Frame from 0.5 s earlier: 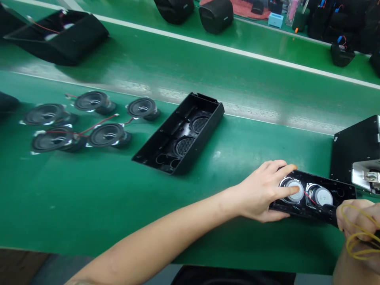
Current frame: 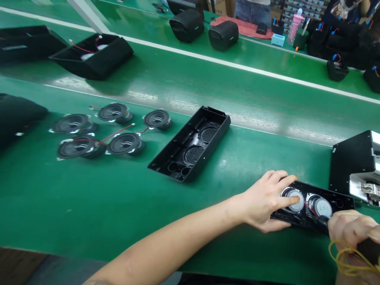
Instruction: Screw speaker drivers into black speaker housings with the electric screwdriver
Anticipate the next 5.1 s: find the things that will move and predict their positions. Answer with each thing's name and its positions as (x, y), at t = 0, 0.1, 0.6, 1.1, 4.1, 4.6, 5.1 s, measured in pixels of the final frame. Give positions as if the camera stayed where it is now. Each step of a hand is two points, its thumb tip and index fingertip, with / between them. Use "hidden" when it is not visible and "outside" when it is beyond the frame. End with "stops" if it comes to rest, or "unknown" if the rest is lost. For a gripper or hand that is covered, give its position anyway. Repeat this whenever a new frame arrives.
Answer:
black electric screwdriver with yellow cord: (359, 244) outside outside outside hidden outside outside
left hand: (289, 225)/(298, 202) (289, 225)/(298, 201) (278, 207)/(296, 195) (274, 207)/(295, 195) (290, 228)/(297, 204) (281, 221)/(293, 198) (275, 211)/(289, 196)

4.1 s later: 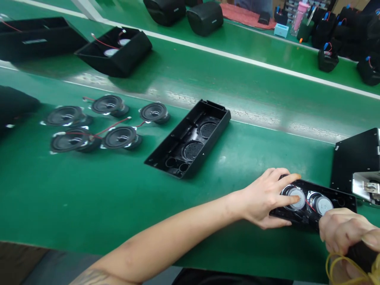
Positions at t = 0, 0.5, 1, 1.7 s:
black speaker housing: (310, 204) (305, 201) (301, 201) (298, 198)
left hand: (291, 225)/(298, 202) (281, 218)/(294, 196) (276, 208)/(290, 194) (274, 203)/(288, 192)

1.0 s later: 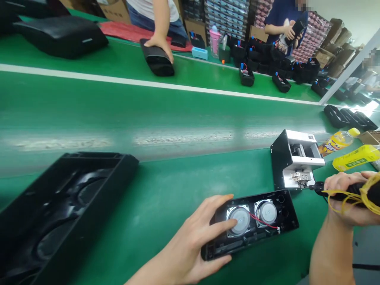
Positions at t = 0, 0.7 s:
black electric screwdriver with yellow cord: (353, 192) (371, 183)
right hand: outside/(350, 182) outside/(352, 171)

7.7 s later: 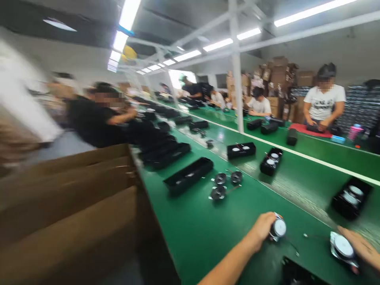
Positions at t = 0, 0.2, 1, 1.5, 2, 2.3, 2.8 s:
round speaker driver with wire: (278, 228) (276, 226) (297, 247) outside outside stops
round speaker driver with wire: (324, 237) (349, 255) (372, 269) outside outside stops
left hand: (286, 216)/(284, 222) (277, 213)/(275, 215) (293, 253)/(299, 236) outside outside outside outside

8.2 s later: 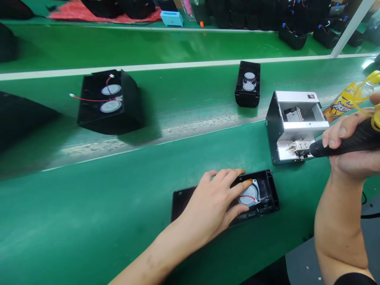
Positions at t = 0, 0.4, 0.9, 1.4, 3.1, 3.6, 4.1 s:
black electric screwdriver with yellow cord: (353, 140) (353, 140) (353, 147) hidden hidden (360, 156) hidden
black speaker housing: (226, 201) (226, 201) (227, 202) (233, 203) (229, 204) (230, 202) (235, 200)
left hand: (245, 202)/(251, 182) (244, 202)/(251, 182) (244, 203)/(251, 183) (248, 208)/(252, 185) (246, 204)/(252, 183) (229, 224)/(244, 196) (237, 223)/(249, 201)

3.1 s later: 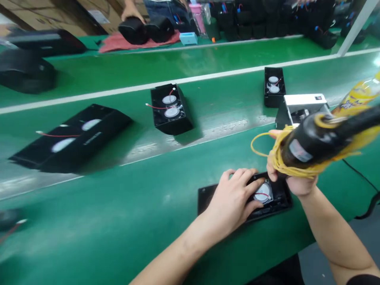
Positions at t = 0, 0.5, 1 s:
left hand: (261, 200)/(265, 180) (246, 218)/(258, 192) (253, 217)/(263, 197)

